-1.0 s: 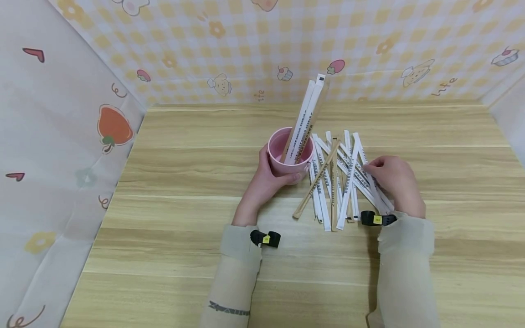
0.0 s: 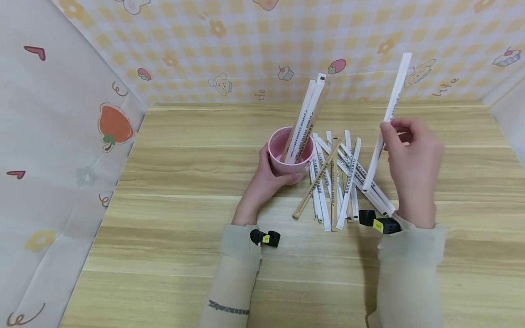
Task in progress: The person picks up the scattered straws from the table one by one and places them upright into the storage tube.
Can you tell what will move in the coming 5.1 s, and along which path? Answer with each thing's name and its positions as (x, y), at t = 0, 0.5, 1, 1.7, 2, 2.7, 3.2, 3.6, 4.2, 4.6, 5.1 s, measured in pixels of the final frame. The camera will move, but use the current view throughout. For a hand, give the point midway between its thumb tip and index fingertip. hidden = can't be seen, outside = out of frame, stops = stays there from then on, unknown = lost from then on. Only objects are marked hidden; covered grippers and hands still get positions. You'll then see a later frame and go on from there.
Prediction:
white paper-wrapped straw: (387, 122) (388, 100) (362, 102) (320, 112) (314, 117) (310, 120) stops
right hand: (386, 122) (381, 102) (355, 99) (318, 117) (312, 122) (311, 129) (324, 129) (348, 135) (357, 159) (352, 170) (352, 171)

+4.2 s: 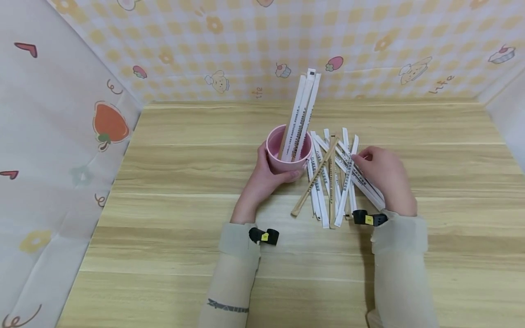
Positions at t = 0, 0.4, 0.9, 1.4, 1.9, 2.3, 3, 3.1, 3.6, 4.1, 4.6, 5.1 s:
white paper-wrapped straw: (347, 180) (347, 181) (350, 181) (353, 176) (367, 143) (390, 114) (378, 100) (369, 100) (338, 108) (321, 112) (312, 118) (310, 118)
right hand: (355, 157) (350, 167) (350, 168) (352, 162) (368, 133) (387, 113) (371, 102) (363, 102) (335, 109) (316, 117) (308, 122) (314, 120)

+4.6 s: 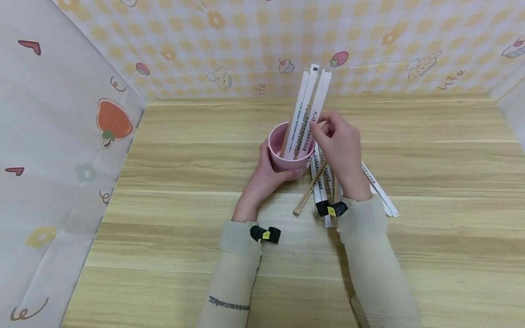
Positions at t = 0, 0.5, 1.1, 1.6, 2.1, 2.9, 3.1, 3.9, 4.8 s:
brown paper-wrapped straw: (318, 175) (318, 175) (318, 175) (318, 175) (319, 174) (324, 172) (333, 166) (390, 103) (350, 104)
right hand: (311, 120) (317, 118) (339, 132) (330, 158) (326, 169) (328, 165) (336, 155) (383, 105) (342, 104)

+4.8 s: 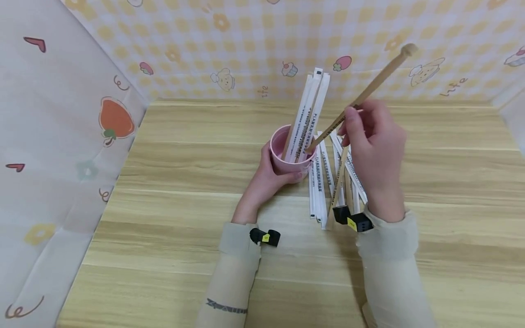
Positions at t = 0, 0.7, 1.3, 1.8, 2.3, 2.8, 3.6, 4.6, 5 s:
brown paper-wrapped straw: (354, 108) (323, 116) (319, 121) stops
brown paper-wrapped straw: (338, 182) (338, 182) (338, 182) (338, 182) (338, 182) (338, 182) (339, 185) (356, 146) (381, 110)
right hand: (346, 108) (321, 121) (315, 129) (329, 124) (348, 130) (344, 161) (338, 177) (354, 135) (370, 116)

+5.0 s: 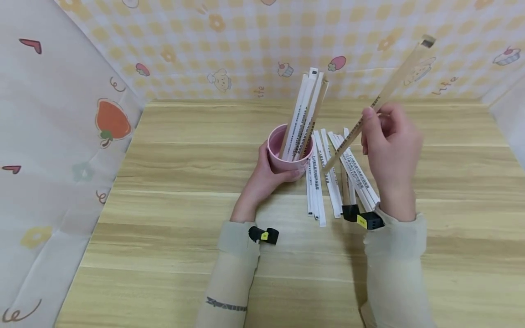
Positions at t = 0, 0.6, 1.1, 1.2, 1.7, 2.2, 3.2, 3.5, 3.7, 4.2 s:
brown paper-wrapped straw: (375, 108) (364, 102) (333, 111) (327, 114) (316, 118) stops
right hand: (365, 114) (353, 106) (326, 116) (321, 119) (310, 128) (308, 130) (348, 133) (351, 142) (350, 145) (355, 166)

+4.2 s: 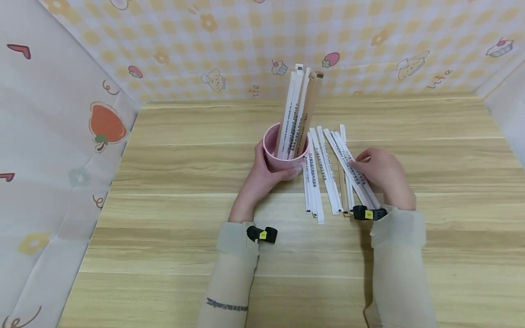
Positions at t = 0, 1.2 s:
wide white paper-wrapped straw: (358, 170) (370, 137)
right hand: (352, 163) (369, 132)

